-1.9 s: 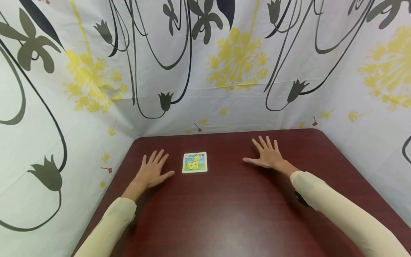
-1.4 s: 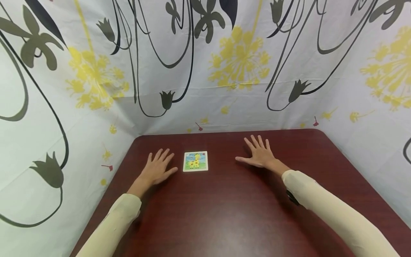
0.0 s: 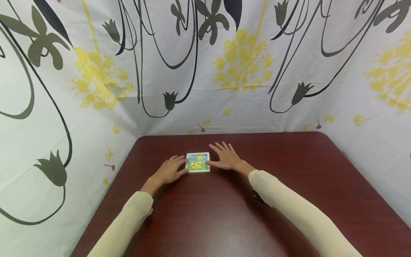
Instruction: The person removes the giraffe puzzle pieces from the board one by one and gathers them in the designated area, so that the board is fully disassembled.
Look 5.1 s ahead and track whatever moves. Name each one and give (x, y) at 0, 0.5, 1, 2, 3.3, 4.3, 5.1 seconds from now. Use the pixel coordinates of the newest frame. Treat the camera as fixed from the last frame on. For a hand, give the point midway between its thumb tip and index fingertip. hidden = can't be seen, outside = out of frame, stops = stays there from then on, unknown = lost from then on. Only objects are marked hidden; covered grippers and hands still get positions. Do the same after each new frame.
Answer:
light blue sky corner puzzle piece: (191, 156) (191, 156) (191, 156) (192, 157) (205, 152) (215, 152) hidden
right hand: (213, 154) (204, 155) (200, 154) (197, 157) (210, 149) (222, 149) (210, 153)

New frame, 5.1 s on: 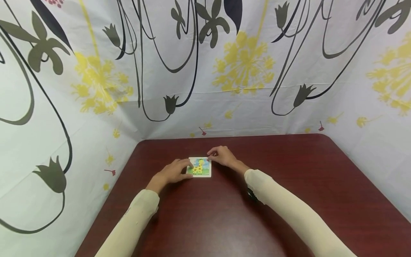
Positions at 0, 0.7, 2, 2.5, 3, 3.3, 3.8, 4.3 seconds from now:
yellow and blue giraffe head puzzle piece: (200, 161) (200, 161) (198, 161) (201, 158) (214, 154) (221, 153) (226, 155) (227, 156)
right hand: (211, 156) (201, 160) (200, 161) (204, 154) (217, 151) (224, 150) (230, 152) (230, 153)

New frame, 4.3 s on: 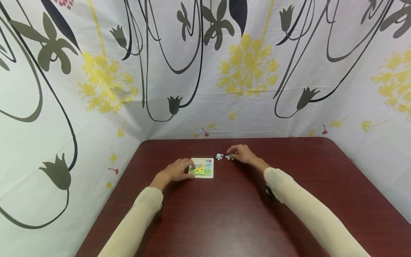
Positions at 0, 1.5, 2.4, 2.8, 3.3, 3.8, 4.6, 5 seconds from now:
blue corner puzzle piece with red mark: (209, 162) (209, 162) (209, 162) (207, 161) (215, 156) (230, 152) (241, 157) (240, 158)
right hand: (233, 154) (210, 163) (211, 164) (211, 159) (218, 154) (233, 150) (245, 154) (244, 156)

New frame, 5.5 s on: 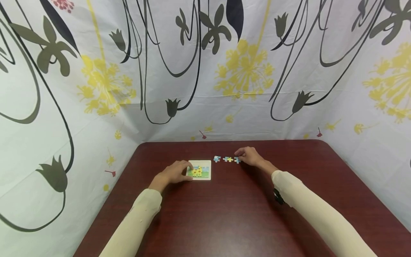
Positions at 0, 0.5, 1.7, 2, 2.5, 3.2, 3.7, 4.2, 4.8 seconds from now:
blue, green and yellow edge puzzle piece: hidden (192, 169) (192, 169) (192, 169) (193, 168) (192, 167) (199, 165) (211, 161) (217, 162)
right hand: (240, 156) (232, 157) (199, 165) (197, 168) (198, 168) (197, 166) (204, 162) (217, 159) (222, 162)

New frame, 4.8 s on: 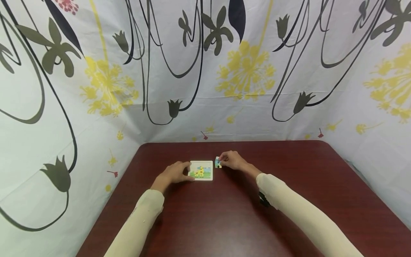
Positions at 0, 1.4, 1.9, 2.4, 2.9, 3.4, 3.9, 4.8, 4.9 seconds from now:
yellow giraffe body puzzle piece: (200, 171) (200, 171) (200, 171) (200, 171) (200, 169) (199, 168) (203, 167) (223, 164) (225, 164)
right hand: (224, 162) (220, 164) (209, 166) (204, 169) (204, 169) (204, 165) (207, 163) (229, 159) (231, 160)

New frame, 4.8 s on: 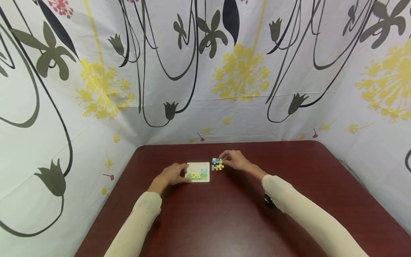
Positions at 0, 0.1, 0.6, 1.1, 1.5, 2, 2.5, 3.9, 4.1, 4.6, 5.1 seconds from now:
blue and green edge puzzle piece: (204, 172) (204, 172) (204, 172) (204, 172) (204, 172) (204, 172) (204, 172) (204, 169) (204, 168) (213, 164) (220, 162)
right hand: (225, 160) (227, 161) (231, 162) (231, 163) (230, 163) (223, 164) (210, 167) (206, 166) (208, 165) (218, 161) (226, 160)

